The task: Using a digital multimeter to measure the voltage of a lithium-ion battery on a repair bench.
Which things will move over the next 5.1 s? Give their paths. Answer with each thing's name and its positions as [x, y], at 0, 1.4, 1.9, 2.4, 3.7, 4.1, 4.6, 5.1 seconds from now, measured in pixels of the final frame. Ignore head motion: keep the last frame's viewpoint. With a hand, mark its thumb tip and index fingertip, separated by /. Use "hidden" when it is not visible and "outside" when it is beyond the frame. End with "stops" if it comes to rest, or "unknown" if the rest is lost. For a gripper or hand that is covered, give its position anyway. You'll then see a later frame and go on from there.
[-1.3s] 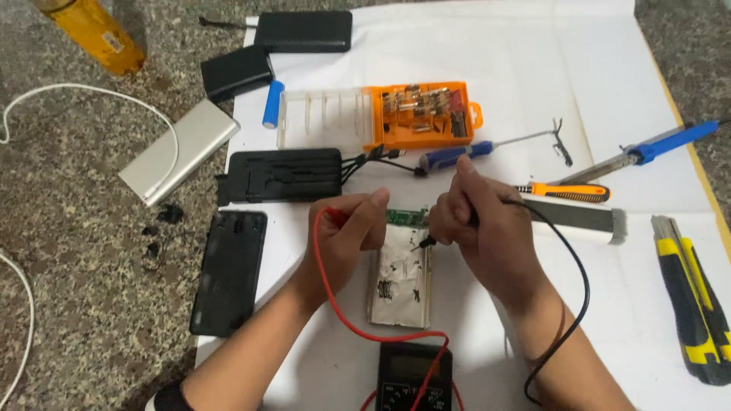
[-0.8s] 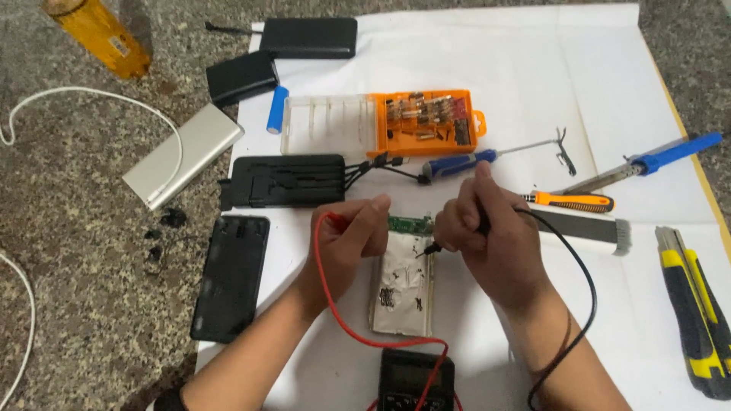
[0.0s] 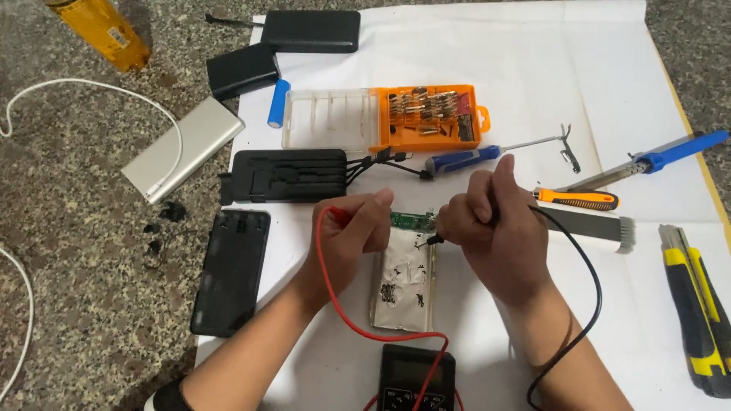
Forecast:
right hand: [515, 160]/[480, 218] [509, 156]/[482, 210] [509, 158]/[485, 213] [506, 159]/[484, 214] [516, 160]/[495, 227] [510, 163]/[487, 225] [503, 163]/[484, 226] [498, 168]/[481, 230]

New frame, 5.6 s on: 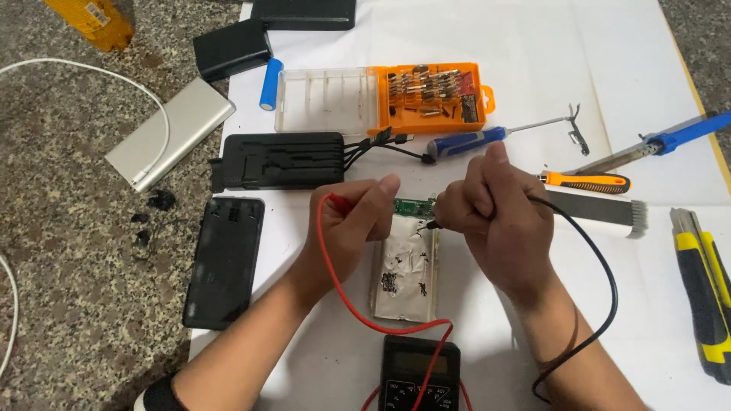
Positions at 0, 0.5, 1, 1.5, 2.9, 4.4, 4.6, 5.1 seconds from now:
left hand: [395, 175]/[378, 243] [396, 176]/[379, 244] [399, 178]/[383, 243] [398, 184]/[362, 235] [396, 183]/[364, 235] stops
right hand: [506, 146]/[486, 210] [509, 143]/[486, 208] [516, 148]/[487, 210] [506, 144]/[503, 205] [507, 143]/[498, 203] stops

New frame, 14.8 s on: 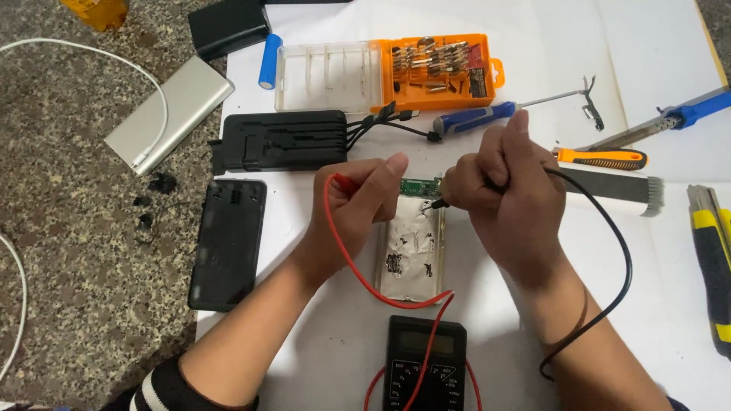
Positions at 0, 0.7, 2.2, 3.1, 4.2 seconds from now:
left hand: [404, 163]/[372, 216] [367, 141]/[360, 199] [375, 146]/[367, 206] [379, 145]/[377, 209] [380, 145]/[378, 210]

